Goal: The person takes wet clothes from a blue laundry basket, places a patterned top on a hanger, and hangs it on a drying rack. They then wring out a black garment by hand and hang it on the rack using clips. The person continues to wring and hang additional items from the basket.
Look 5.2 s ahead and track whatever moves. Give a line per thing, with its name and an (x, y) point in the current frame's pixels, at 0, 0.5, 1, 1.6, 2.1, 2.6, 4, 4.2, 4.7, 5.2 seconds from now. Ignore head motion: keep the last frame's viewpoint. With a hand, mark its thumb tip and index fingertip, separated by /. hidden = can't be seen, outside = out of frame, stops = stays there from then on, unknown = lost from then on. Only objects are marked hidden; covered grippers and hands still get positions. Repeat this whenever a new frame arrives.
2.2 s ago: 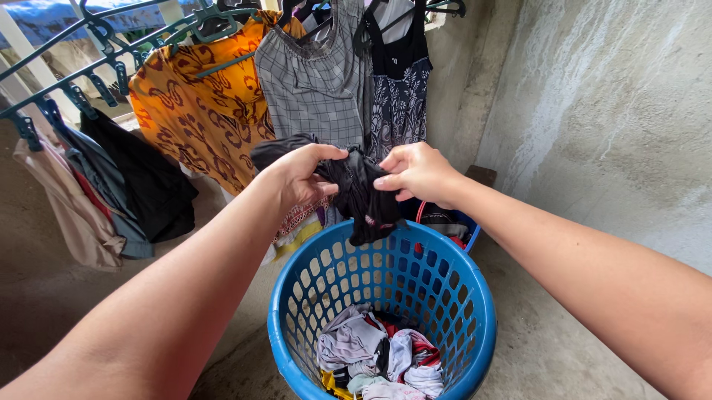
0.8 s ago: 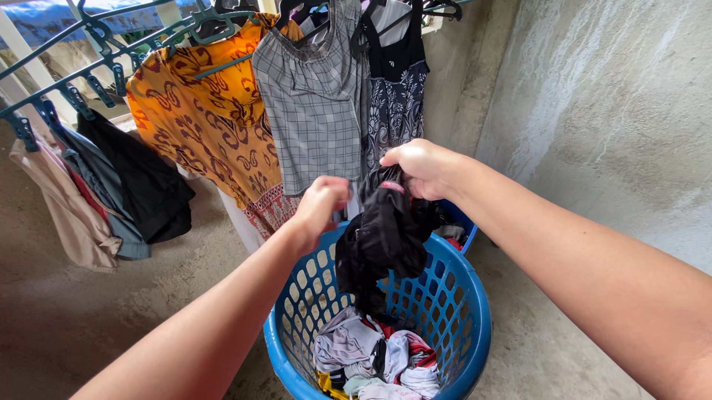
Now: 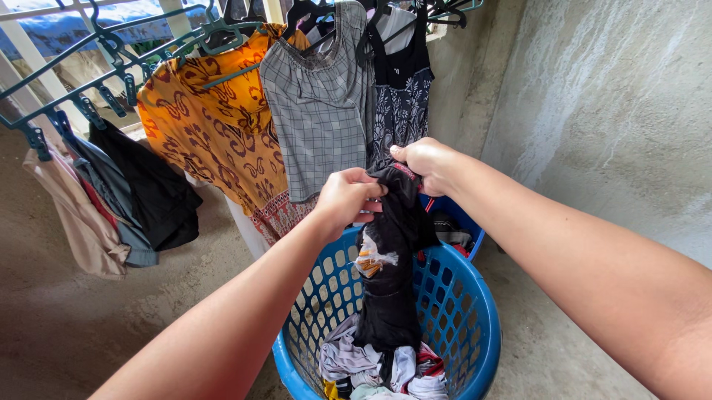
black T-shirt with yellow lettering: (395, 247) (374, 238) (382, 240) (366, 226) (374, 201) (356, 254) (369, 245) (357, 240) (371, 252) (349, 252)
left hand: (381, 189)/(379, 190) (332, 177)/(343, 186) (365, 129)/(377, 143) (363, 205)/(290, 205) (310, 193)/(340, 193) (357, 166)/(372, 181) (375, 182)/(375, 168) (348, 230)/(345, 204) (346, 185)/(358, 195) (370, 171)/(337, 150)
right hand: (394, 148)/(394, 164) (421, 177)/(435, 181) (379, 221)/(376, 221) (358, 114)/(365, 127) (421, 89)/(424, 101) (367, 188)/(370, 187) (353, 171)/(343, 176) (382, 144)/(379, 147) (416, 189)/(417, 179) (361, 219)/(352, 211)

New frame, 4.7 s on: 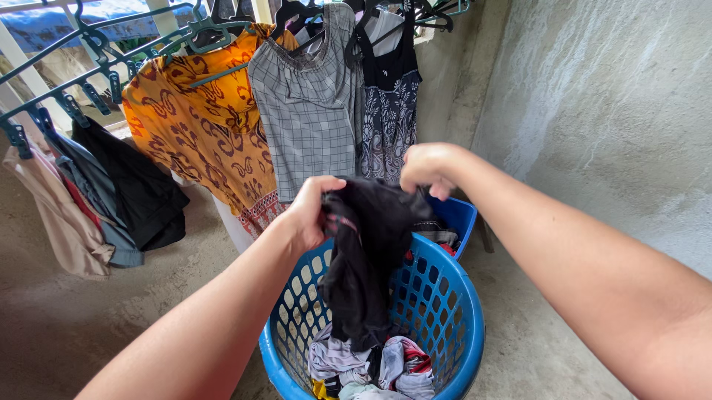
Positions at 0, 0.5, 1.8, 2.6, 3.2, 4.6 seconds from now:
black T-shirt with yellow lettering: (367, 250) (346, 250) (363, 259) (375, 240) (376, 250) (352, 264)
left hand: (343, 184)/(355, 194) (368, 170)/(335, 149) (373, 160)/(382, 171) (366, 180)/(377, 182) (321, 184)/(331, 200) (381, 137)/(332, 133)
right hand: (413, 189)/(413, 179) (358, 217)/(349, 209) (376, 210)/(368, 219) (384, 180)/(365, 185) (403, 201)/(403, 210) (367, 296)/(382, 289)

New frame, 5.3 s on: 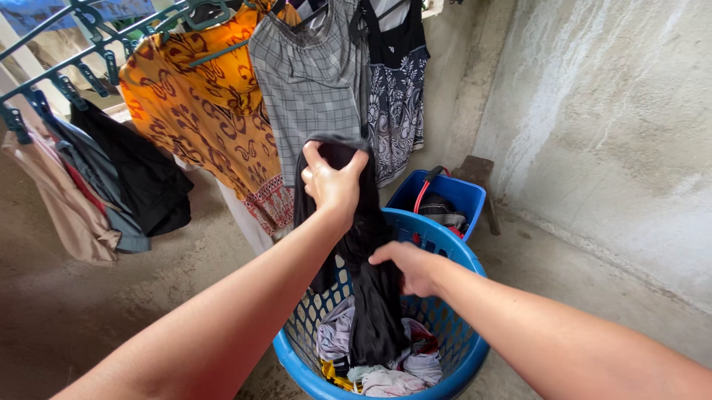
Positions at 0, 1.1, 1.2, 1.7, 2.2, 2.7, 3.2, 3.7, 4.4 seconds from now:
black T-shirt with yellow lettering: (362, 250) (392, 267) (391, 275) (382, 291) (378, 295) (375, 263) (364, 269) (394, 230) (345, 289)
left hand: (364, 156)/(320, 143) (333, 251)/(336, 248) (334, 251)/(338, 250) (340, 238)/(354, 246) (338, 242)/(349, 249) (308, 220)/(323, 220) (313, 183)/(319, 185) (384, 277)/(361, 258) (355, 215)/(353, 224)
right hand: (373, 259)/(369, 263) (423, 207)/(422, 208) (432, 227)/(433, 229) (405, 260)/(421, 271) (414, 266)/(419, 268) (402, 235)/(403, 224) (383, 235)/(393, 222) (337, 131)/(333, 132) (348, 222)/(358, 218)

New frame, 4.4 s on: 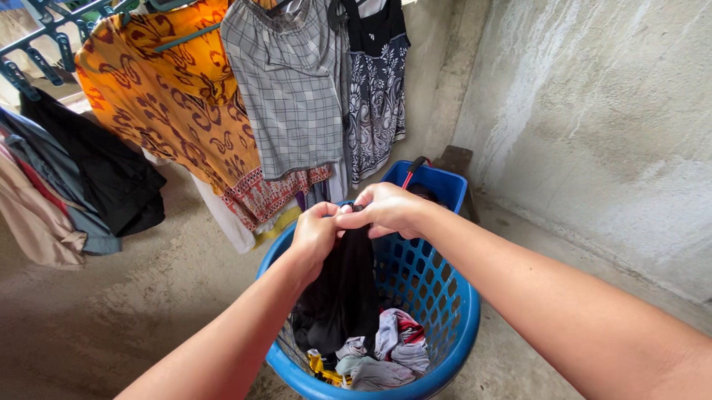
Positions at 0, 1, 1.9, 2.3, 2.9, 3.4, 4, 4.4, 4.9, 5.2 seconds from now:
black T-shirt with yellow lettering: (339, 283) (365, 272) (371, 274) (358, 258) (361, 235) (348, 233) (356, 230) (373, 236) (386, 243) (374, 175)
left hand: (349, 209)/(347, 218) (326, 185)/(348, 195) (365, 227)/(347, 224) (339, 125)/(350, 136) (353, 191)/(309, 149) (219, 157)/(223, 150) (278, 213)/(227, 164) (260, 243)/(278, 212) (365, 215)/(298, 139) (367, 234)/(318, 206)
right hand: (343, 216)/(353, 211) (390, 181)/(389, 179) (369, 154)/(362, 166) (370, 220)/(374, 208) (366, 129)/(358, 133) (442, 221)/(417, 200) (421, 155)/(428, 164) (446, 120)/(449, 129) (349, 146)/(343, 135) (385, 10)/(371, 22)

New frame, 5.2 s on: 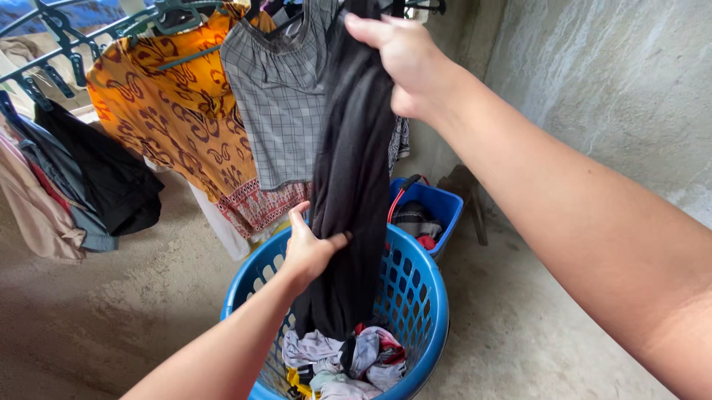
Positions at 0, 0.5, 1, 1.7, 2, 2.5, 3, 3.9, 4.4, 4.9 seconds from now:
black T-shirt with yellow lettering: (350, 183) (340, 235) (324, 202) (360, 195) (326, 177) (321, 201) (322, 162) (324, 201) (324, 199) (338, 177)
left hand: (345, 240)/(303, 209) (337, 176)/(334, 143) (270, 175)/(287, 198) (353, 157)/(338, 155) (288, 152)/(321, 154) (318, 155)/(346, 173) (265, 117)/(280, 137) (311, 154)/(345, 175) (285, 178)/(325, 192) (287, 197)/(283, 204)
right hand: (358, 24)/(348, 35) (385, 265)/(381, 207) (349, 202)/(349, 169) (397, 155)/(333, 160) (325, 131)/(323, 136) (295, 170)/(296, 143) (351, 104)/(302, 137) (290, 172)/(280, 148) (313, 169)/(310, 152) (363, 81)/(362, 94)

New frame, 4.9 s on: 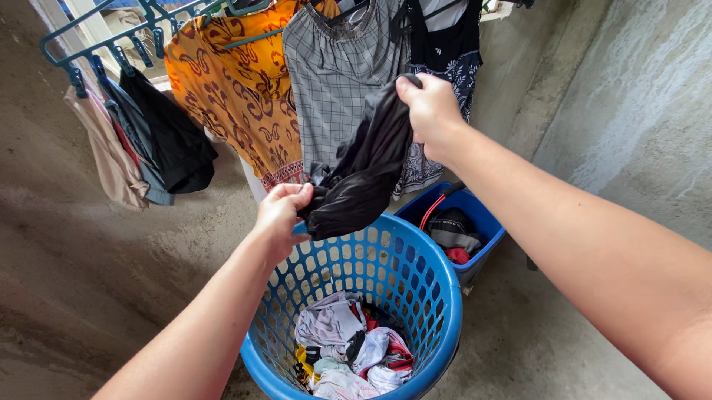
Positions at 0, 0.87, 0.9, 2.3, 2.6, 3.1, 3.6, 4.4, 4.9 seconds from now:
black T-shirt with yellow lettering: (362, 176) (400, 188) (400, 187) (375, 225) (341, 238) (408, 214) (407, 238) (365, 251) (350, 247)
left hand: (309, 188)/(305, 195) (328, 130)/(343, 156) (327, 115)/(352, 154) (340, 180)/(346, 190) (352, 121)/(363, 131) (421, 74)/(434, 78) (384, 139)/(394, 143) (367, 203)/(338, 195) (317, 133)/(324, 147)
right hand: (399, 81)/(396, 94) (396, 31)/(400, 37) (390, 31)/(398, 37) (375, 152)/(385, 118) (379, 209)/(372, 210) (365, 181)/(355, 188) (380, 163)/(362, 181) (354, 103)/(351, 109) (352, 200)/(353, 160)

